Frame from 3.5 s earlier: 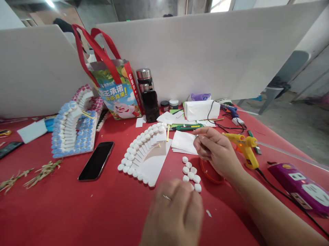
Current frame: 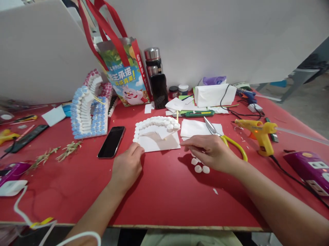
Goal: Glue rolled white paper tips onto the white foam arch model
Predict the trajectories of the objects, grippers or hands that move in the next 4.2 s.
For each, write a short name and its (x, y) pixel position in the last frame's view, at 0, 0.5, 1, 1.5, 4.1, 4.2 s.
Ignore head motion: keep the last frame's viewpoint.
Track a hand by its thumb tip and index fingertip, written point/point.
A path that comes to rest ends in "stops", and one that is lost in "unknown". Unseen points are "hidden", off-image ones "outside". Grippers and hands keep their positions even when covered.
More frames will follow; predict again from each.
left hand: (138, 152)/(143, 155) (145, 163)/(146, 170) (173, 207)/(180, 222) (163, 142)/(161, 139) (192, 151)/(192, 147) (192, 154)/(194, 150)
right hand: (192, 147)/(181, 147) (191, 148)/(181, 147) (185, 199)/(187, 210) (219, 127)/(216, 137) outside/(243, 221) (220, 242)/(211, 204)

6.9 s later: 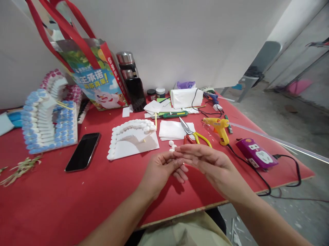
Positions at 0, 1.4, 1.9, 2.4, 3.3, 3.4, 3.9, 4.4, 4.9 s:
yellow hot glue gun: (220, 128) (220, 128) (220, 128) (229, 125) (200, 121) (200, 120) (195, 122) stops
rolled white paper tip: (171, 158) (171, 158) (171, 158) (171, 159) (163, 150) (163, 149) (162, 147) (166, 152) (164, 153)
left hand: (186, 158)/(185, 161) (161, 147)/(163, 147) (175, 159)/(169, 156) (171, 163)/(175, 159) (164, 153)/(164, 147) (162, 152)/(163, 145) (161, 150)/(164, 143) (169, 155)/(172, 147) (170, 156)/(173, 145)

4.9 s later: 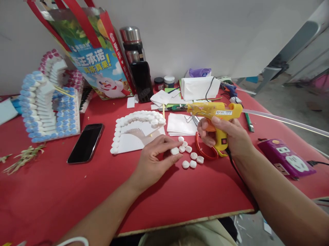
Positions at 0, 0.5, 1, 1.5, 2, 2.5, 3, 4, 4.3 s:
yellow hot glue gun: (218, 115) (217, 116) (217, 115) (216, 117) (216, 132) (209, 137) stops
rolled white paper tip: (175, 151) (175, 148) (173, 142) (172, 142) (171, 141) (169, 138) (169, 139) (168, 137) (167, 137)
left hand: (182, 155)/(187, 143) (181, 153)/(186, 138) (172, 143)/(180, 138) (173, 144)/(175, 140) (172, 143)/(173, 135) (170, 141)/(171, 133) (170, 141)/(171, 132) (169, 140)/(166, 134) (167, 139)/(164, 134)
right hand: (211, 118)/(205, 129) (210, 118)/(204, 128) (210, 118)/(205, 127) (209, 119)/(204, 129) (210, 136)/(206, 147) (204, 141)/(204, 157) (201, 143)/(203, 157) (200, 144)/(208, 159) (201, 143)/(208, 156)

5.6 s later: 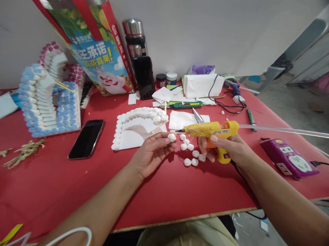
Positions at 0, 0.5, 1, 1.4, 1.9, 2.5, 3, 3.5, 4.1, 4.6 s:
yellow hot glue gun: (215, 133) (217, 131) (214, 134) (214, 133) (225, 125) (228, 125) (226, 124) (223, 124) stops
rolled white paper tip: (172, 137) (174, 138) (173, 137) (172, 136) (172, 152) (113, 148) (120, 147) stops
left hand: (173, 141)/(173, 136) (175, 141)/(174, 136) (174, 140)/(171, 138) (172, 138)/(171, 136) (174, 153)/(173, 152) (115, 149)/(113, 146) (121, 149)/(120, 147) (122, 149)/(120, 149) (119, 152)/(124, 144) (119, 150)/(124, 145)
right hand: (211, 138)/(206, 152) (213, 136)/(206, 147) (208, 141)/(206, 154) (208, 140)/(206, 153) (220, 123)/(214, 136) (220, 124)/(216, 136) (218, 122)/(216, 134) stops

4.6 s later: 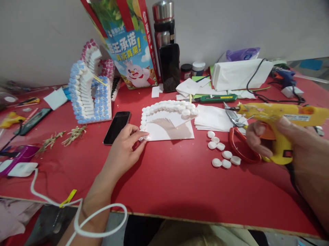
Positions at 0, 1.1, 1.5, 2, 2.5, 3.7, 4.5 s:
yellow hot glue gun: (281, 120) (293, 117) (297, 116) (305, 115) (303, 115) (293, 118) (294, 118)
rolled white paper tip: (211, 134) (211, 134) (211, 134) (213, 134) (216, 140) (221, 136) (236, 153)
left hand: (146, 140)/(149, 136) (148, 142)/(151, 133) (198, 152)/(213, 144) (208, 137)/(217, 139) (224, 147)/(215, 138) (221, 136)/(226, 139) (246, 163)/(232, 154)

